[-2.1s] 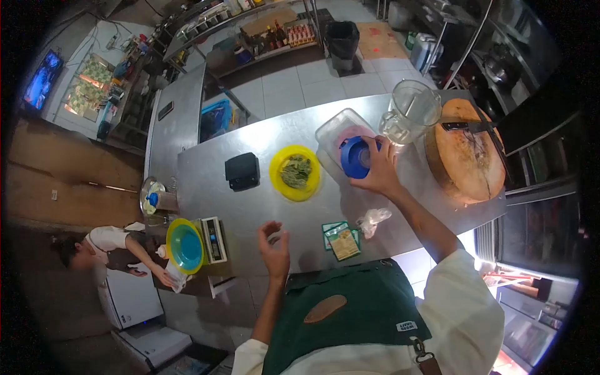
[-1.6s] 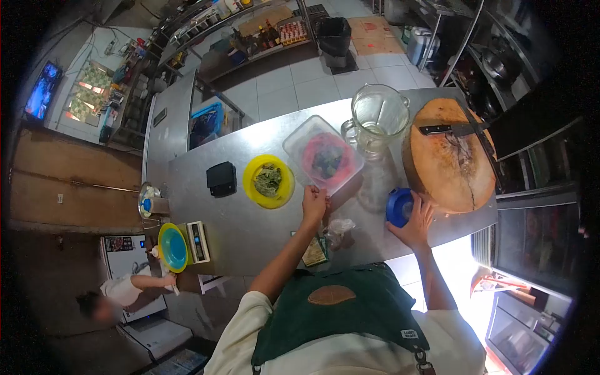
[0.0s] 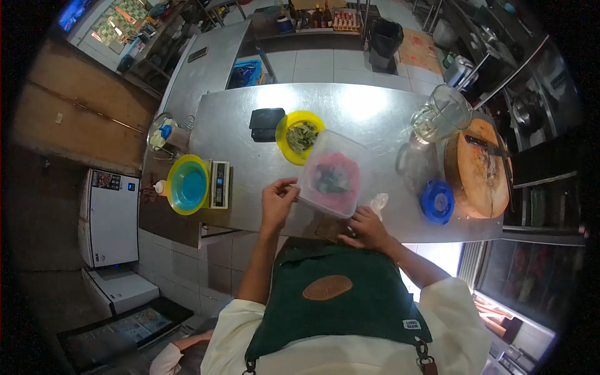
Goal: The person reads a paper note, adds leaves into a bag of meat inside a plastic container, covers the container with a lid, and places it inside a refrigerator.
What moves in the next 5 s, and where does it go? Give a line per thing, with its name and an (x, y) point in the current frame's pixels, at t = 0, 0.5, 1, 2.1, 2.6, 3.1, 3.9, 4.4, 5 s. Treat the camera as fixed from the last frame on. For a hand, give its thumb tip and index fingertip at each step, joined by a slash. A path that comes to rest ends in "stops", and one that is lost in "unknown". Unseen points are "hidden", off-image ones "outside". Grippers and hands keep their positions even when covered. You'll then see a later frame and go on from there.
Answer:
clear plastic container: (333, 175) (296, 190) (308, 203) stops
translucent rectangular container lid: (333, 173) (294, 189) (305, 203) (307, 203) (292, 192) (243, 196) (256, 194) stops
pink plastic bag of leaves: (332, 181) (295, 197) (304, 211) (309, 213) (311, 209) (303, 209) stops
green and yellow seasoning packets: (334, 229) (352, 188) (357, 192) stops
left hand: (297, 185)/(296, 177) (261, 213)/(260, 205) (274, 224)/(272, 214) (328, 239)/(281, 202) (307, 227)/(264, 192) (266, 218)/(236, 203) (274, 212)/(234, 196) (277, 211)/(241, 198) (276, 210)/(245, 200)
right hand: (346, 231)/(352, 223) (353, 206)/(347, 192) (333, 183)/(337, 166) (327, 168)/(340, 172) (345, 154)/(331, 164) (315, 207)/(309, 200) (326, 190)/(325, 182) (325, 195)/(322, 188) (315, 203)/(313, 191)

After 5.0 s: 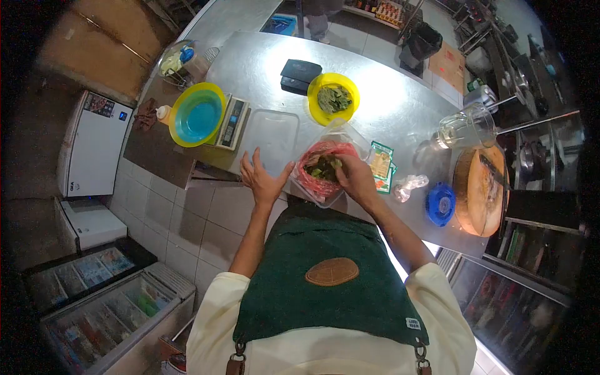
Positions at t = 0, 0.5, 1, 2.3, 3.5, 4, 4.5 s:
left hand: (292, 164)/(260, 145) (321, 186)/(316, 174) (316, 189)/(309, 174) (323, 180)/(318, 160) (305, 166)/(302, 165) stops
right hand: (336, 167)/(338, 155) (339, 168)/(336, 157) (330, 182)/(325, 163) (334, 174)/(330, 147) (336, 172)/(330, 153) (332, 174)/(324, 159) (339, 169)/(339, 159)

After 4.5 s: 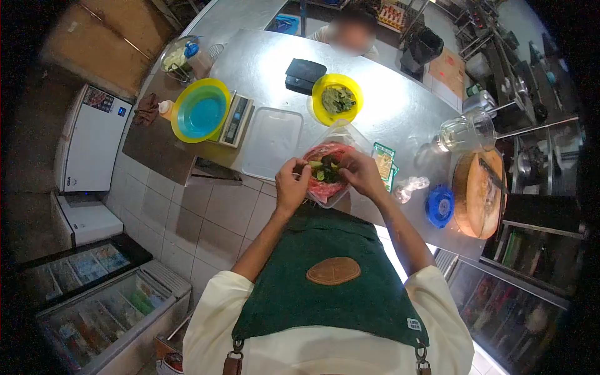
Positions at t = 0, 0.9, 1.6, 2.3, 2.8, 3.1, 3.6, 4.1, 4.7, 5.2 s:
green leaf sprig: (334, 166) (333, 157) (325, 158) (339, 155) (345, 153) (345, 153) (346, 154) (344, 154) (343, 153) (350, 150)
left hand: (308, 163)/(305, 163) (330, 160)/(331, 155) (323, 163)/(326, 156) (329, 151)/(328, 146) (344, 155)/(340, 147) (339, 154)/(337, 149) (342, 151)/(341, 148) (340, 154)/(339, 151) (338, 152)/(335, 148) (347, 152)/(347, 147)
right hand: (343, 168)/(343, 158) (338, 155)/(339, 154) (333, 158)/(332, 152) (347, 154)/(350, 147) (352, 152)/(351, 149) (354, 150)/(354, 144) (354, 154)/(354, 150) (349, 160)/(350, 149) (350, 155)/(351, 149) (352, 152)/(353, 149)

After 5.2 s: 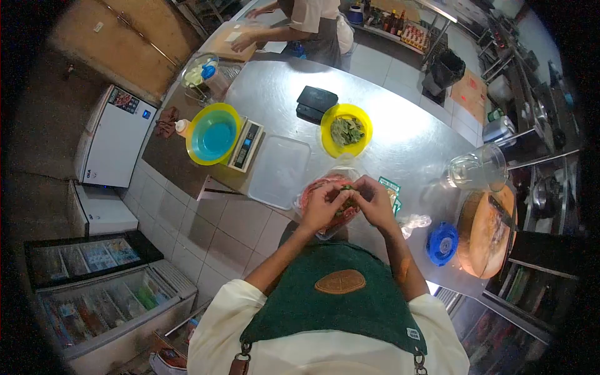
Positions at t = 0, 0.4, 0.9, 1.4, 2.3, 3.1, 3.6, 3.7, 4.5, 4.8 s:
green leaf sprig: (347, 188) (345, 188) (341, 193) (341, 192) (356, 133) (351, 128) hidden hidden hidden hidden
left hand: (345, 190)/(346, 184) (345, 188)/(348, 182) (338, 182)/(341, 189) (338, 182)/(343, 190) (328, 152)/(328, 155) (328, 200)/(326, 187) (323, 208)/(327, 190) (323, 208)/(327, 188) (320, 201)/(320, 183) (317, 200)/(316, 182)
right hand: (350, 190)/(351, 187) (349, 191)/(343, 182) (345, 197)/(344, 191) (344, 191)/(341, 185) (358, 129)/(358, 129) (351, 194)/(346, 183) (337, 209)/(337, 182) (336, 206)/(336, 183) (345, 196)/(339, 179) (351, 191)/(347, 179)

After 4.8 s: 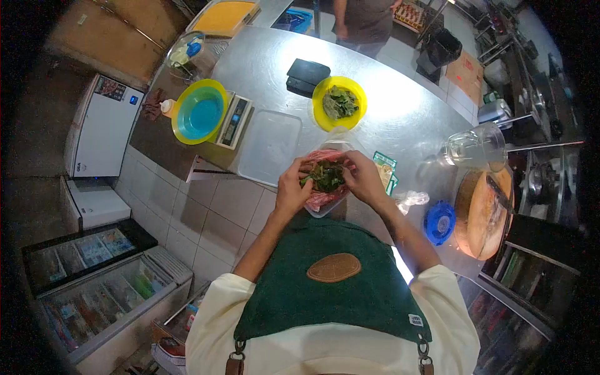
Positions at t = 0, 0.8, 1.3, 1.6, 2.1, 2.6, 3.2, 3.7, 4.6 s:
small bunch of green leaves: hidden (305, 177) (304, 174) (301, 175) (319, 174) (299, 176) (299, 177) (319, 170) (313, 177)
left hand: (310, 176)/(309, 157) (307, 176)/(305, 153) (306, 172)/(304, 156) (305, 170)/(305, 159) (317, 165)/(320, 160) (297, 160)/(305, 158) (294, 159)/(304, 160) (315, 168)/(317, 164) (307, 159)/(303, 149)
right hand: (346, 166)/(341, 154) (325, 182)/(325, 168) (333, 174)/(334, 165) (338, 167)/(336, 158) (335, 169)/(334, 159) (326, 179)/(325, 171) (332, 165)/(333, 161) (326, 169)/(325, 157) (321, 175)/(316, 162)

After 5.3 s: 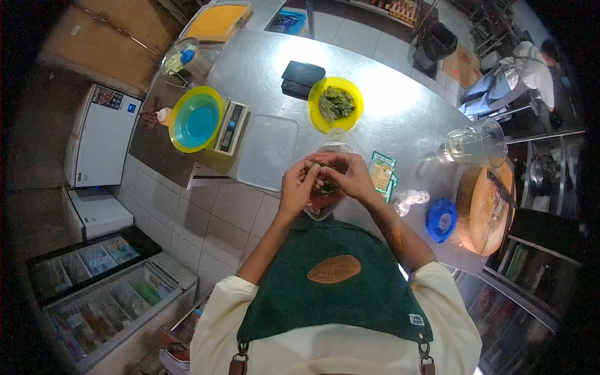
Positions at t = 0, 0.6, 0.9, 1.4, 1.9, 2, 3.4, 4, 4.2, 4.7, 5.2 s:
small bunch of green leaves: (317, 173) (326, 157) (331, 141) (335, 115) (337, 102) stops
single green leaf: hidden hidden hidden hidden hidden hidden hidden (346, 166) (345, 164) (335, 163) (337, 142)
left hand: (318, 166)/(320, 167) (320, 143)/(321, 149) (326, 128)/(329, 138) (332, 107)/(335, 113) (327, 90)/(328, 91) (326, 89)/(329, 88) (333, 175)/(332, 169) (329, 172)/(330, 160) (338, 169)/(341, 160) (334, 163)/(333, 161) (326, 140)/(333, 143)
right hand: (323, 169)/(320, 160) (327, 152)/(328, 153) (334, 138)/(337, 143) (338, 119)/(341, 113) (347, 93)/(346, 88) (348, 91)/(347, 86) (344, 178)/(346, 166) (350, 163)/(350, 160) (353, 161)/(350, 163) (341, 168)/(335, 159) (347, 141)/(346, 140)

